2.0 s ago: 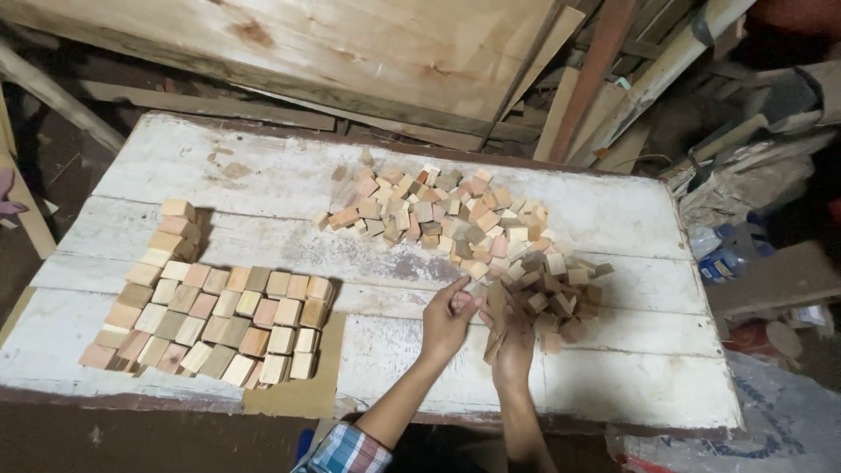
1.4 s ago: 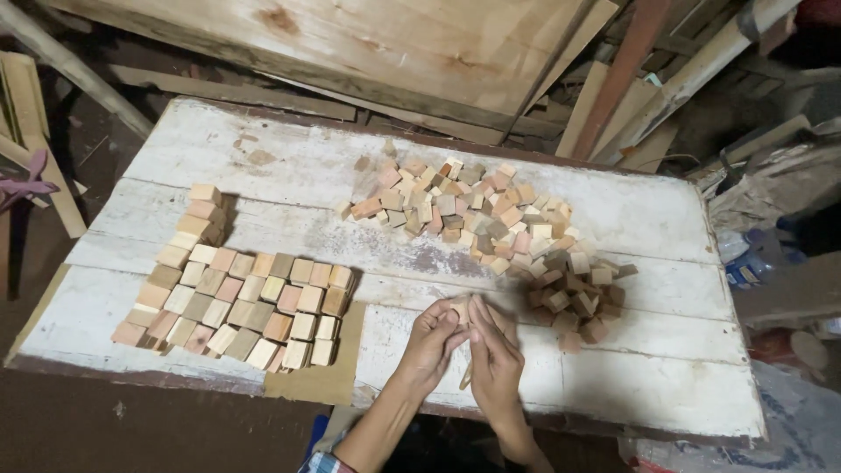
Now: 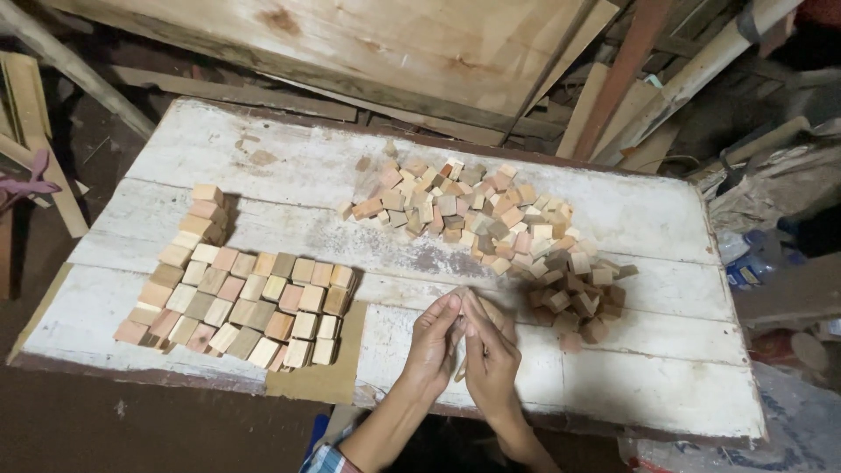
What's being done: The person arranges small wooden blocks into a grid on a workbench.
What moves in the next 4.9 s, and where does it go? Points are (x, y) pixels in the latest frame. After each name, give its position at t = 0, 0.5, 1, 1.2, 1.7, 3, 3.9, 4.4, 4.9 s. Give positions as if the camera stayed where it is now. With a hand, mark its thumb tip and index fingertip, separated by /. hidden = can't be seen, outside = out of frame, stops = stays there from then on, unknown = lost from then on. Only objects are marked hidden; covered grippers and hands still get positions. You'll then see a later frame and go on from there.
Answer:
right hand: (466, 327)/(463, 300) (465, 337)/(464, 309) (471, 327)/(469, 298) (474, 317)/(474, 291) (472, 330)/(472, 299) (483, 319)/(481, 298) (471, 335)/(469, 308) (475, 317)/(476, 289) (469, 331)/(467, 304)

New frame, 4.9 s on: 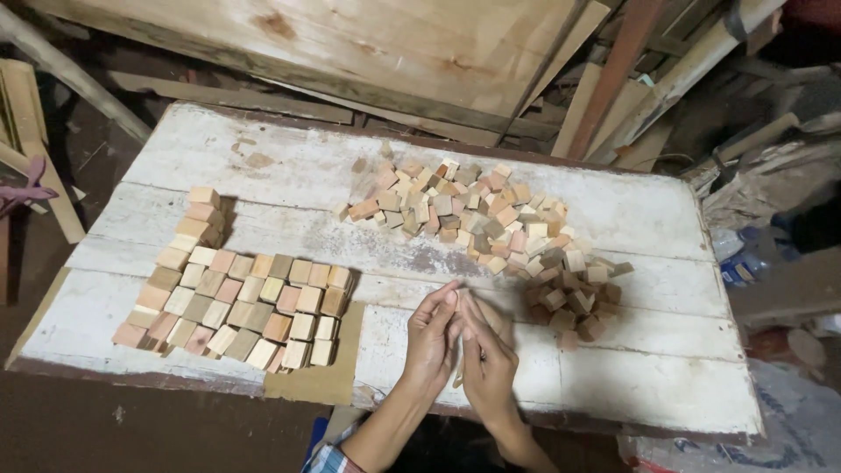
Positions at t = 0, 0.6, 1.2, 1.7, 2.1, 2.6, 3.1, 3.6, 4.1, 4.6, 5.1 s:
folded brown sandpaper: (485, 319) (489, 308) (480, 319) (480, 319) (479, 322) (471, 324) (384, 360) (339, 355) (465, 301) (503, 287) (496, 324)
tan wooden block: (460, 297) (462, 303) (460, 301) (459, 301) (458, 304) (447, 309) (361, 354) (316, 347) stops
pale wooden block: (497, 264) (497, 264) (497, 264) (497, 264) (497, 264) (497, 264) (497, 264) (497, 264) (497, 264) (489, 261) (479, 291)
left hand: (451, 298)/(458, 283) (457, 301)/(464, 289) (455, 302)/(460, 289) (453, 302)/(459, 288) (450, 305)/(456, 292) (440, 310)/(444, 297) (354, 367)/(351, 349) (310, 370)/(311, 365) (432, 328)/(428, 317) (491, 269)/(487, 256) (480, 294)/(471, 275)
right hand: (463, 329)/(461, 302) (469, 311)/(467, 286) (470, 315)/(468, 292) (464, 325)/(462, 299) (468, 325)/(470, 299) (460, 324)/(454, 301) (389, 345)/(376, 322) (342, 334)/(331, 314) (484, 299)/(481, 284) (510, 277)/(511, 258) (500, 308)/(496, 283)

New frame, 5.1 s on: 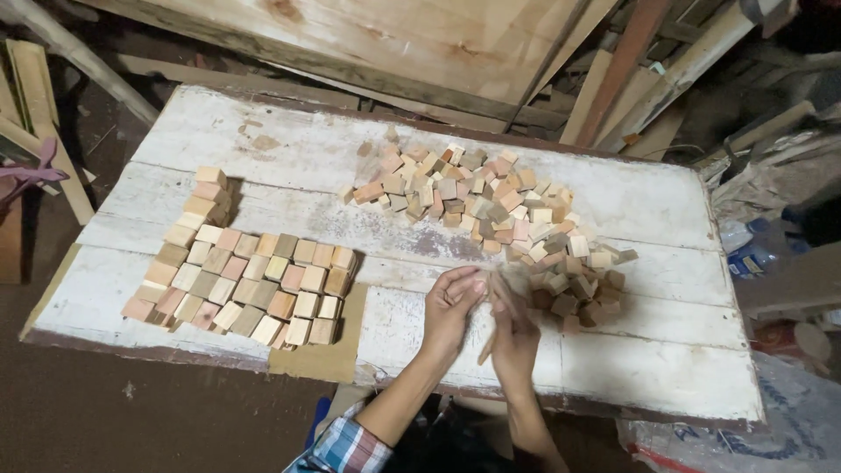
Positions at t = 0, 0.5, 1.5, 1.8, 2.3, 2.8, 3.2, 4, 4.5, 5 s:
folded brown sandpaper: (497, 315) (484, 314) (484, 311) (481, 311) (485, 310) (488, 295) (485, 306) (487, 336) (489, 324) (495, 302)
pale wooden block: (481, 282) (471, 287) (464, 279) (465, 286) (464, 282) (465, 289) (464, 284) (466, 287) (468, 285) (469, 293)
left hand: (482, 285)/(473, 266) (468, 295)/(468, 277) (458, 288)/(461, 274) (460, 290)/(464, 277) (461, 291)/(462, 273) (460, 292)/(464, 279) (455, 291)/(461, 276) (473, 304)/(462, 269) (467, 297)/(467, 274) (465, 297)/(468, 279)
right hand: (501, 299)/(498, 275) (483, 301)/(481, 275) (465, 322)/(463, 295) (469, 313)/(470, 290) (464, 317)/(467, 289) (474, 303)/(478, 275) (457, 321)/(458, 294) (482, 319)/(478, 294) (475, 327)/(473, 300) (480, 306)/(480, 277)

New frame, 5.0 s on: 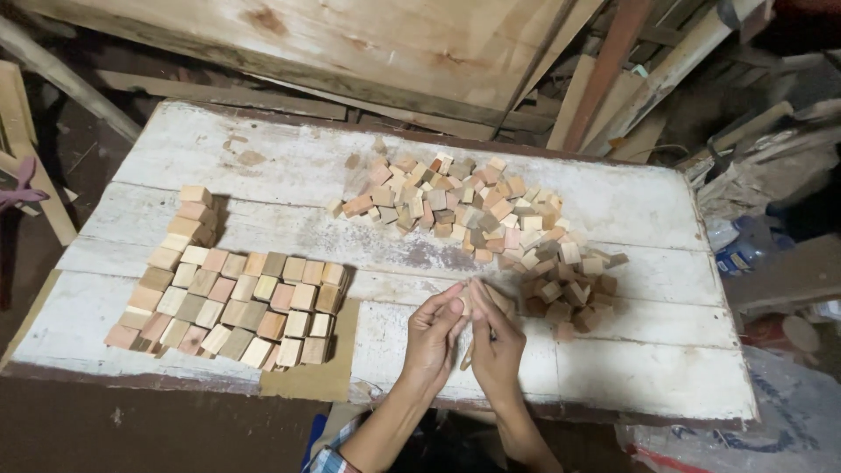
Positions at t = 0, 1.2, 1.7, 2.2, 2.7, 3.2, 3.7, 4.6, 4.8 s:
folded brown sandpaper: (489, 310) (484, 315) (476, 320) (473, 324) (473, 318) (476, 318) (468, 327) (369, 322) (352, 323)
pale wooden block: (463, 302) (460, 299) (452, 292) (448, 295) (447, 301) (450, 302) (440, 301) (344, 313) (325, 314)
left hand: (458, 306)/(461, 287) (454, 304)/(457, 288) (446, 299)/(449, 284) (443, 303)/(445, 287) (443, 305)/(446, 291) (443, 308)/(446, 295) (434, 305)/(438, 292) (343, 334)/(327, 321) (331, 334)/(309, 322)
right hand: (474, 315)/(472, 286) (469, 311)/(468, 285) (454, 327)/(451, 300) (452, 328)/(451, 301) (455, 319)/(454, 293) (457, 317)/(456, 289) (452, 318)/(449, 293) (373, 310)/(366, 283) (359, 310)/(347, 285)

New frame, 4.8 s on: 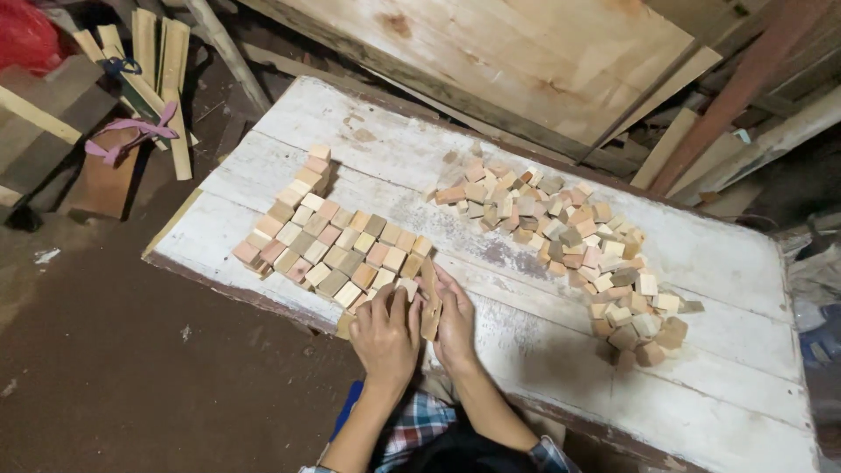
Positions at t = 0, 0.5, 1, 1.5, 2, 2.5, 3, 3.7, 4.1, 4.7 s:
folded brown sandpaper: (430, 300) (424, 308) (564, 326) (669, 370) (638, 346) (622, 355) (578, 344) (576, 348) (576, 342) (571, 331)
pinkish wooden block: hidden hidden hidden hidden (602, 306) (580, 297) (554, 312) (550, 307) (547, 309) (540, 306)
left hand: (415, 301)/(399, 286) (406, 308)/(395, 292) (531, 329)/(529, 315) (622, 325)/(617, 297) (614, 308)/(608, 291) (581, 298)/(575, 291) (546, 319)/(545, 308) (545, 316)/(547, 296) (541, 320)/(543, 298) (533, 315)/(537, 299)
right hand: (440, 288)/(431, 266) (434, 294)/(428, 275) (579, 327)/(577, 308) (702, 372)/(713, 358) (664, 335)/(662, 323) (645, 348)/(655, 327) (562, 335)/(566, 310) (561, 339)/(565, 313) (560, 332)/(565, 307) (553, 326)/(560, 301)

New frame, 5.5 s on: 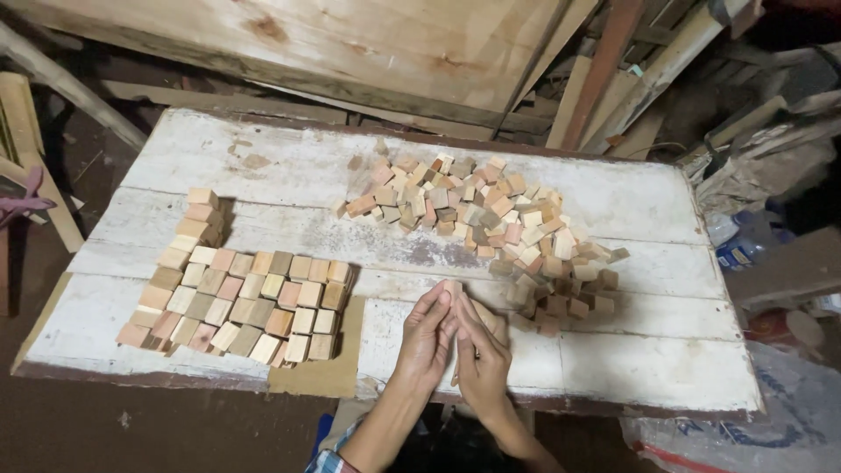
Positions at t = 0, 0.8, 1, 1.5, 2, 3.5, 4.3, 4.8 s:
pinkish wooden block: (452, 289) (453, 300) (458, 304) (454, 306) stops
left hand: (443, 300)/(446, 285) (454, 313)/(449, 290) (455, 313)/(457, 295) (448, 311)/(453, 294) stops

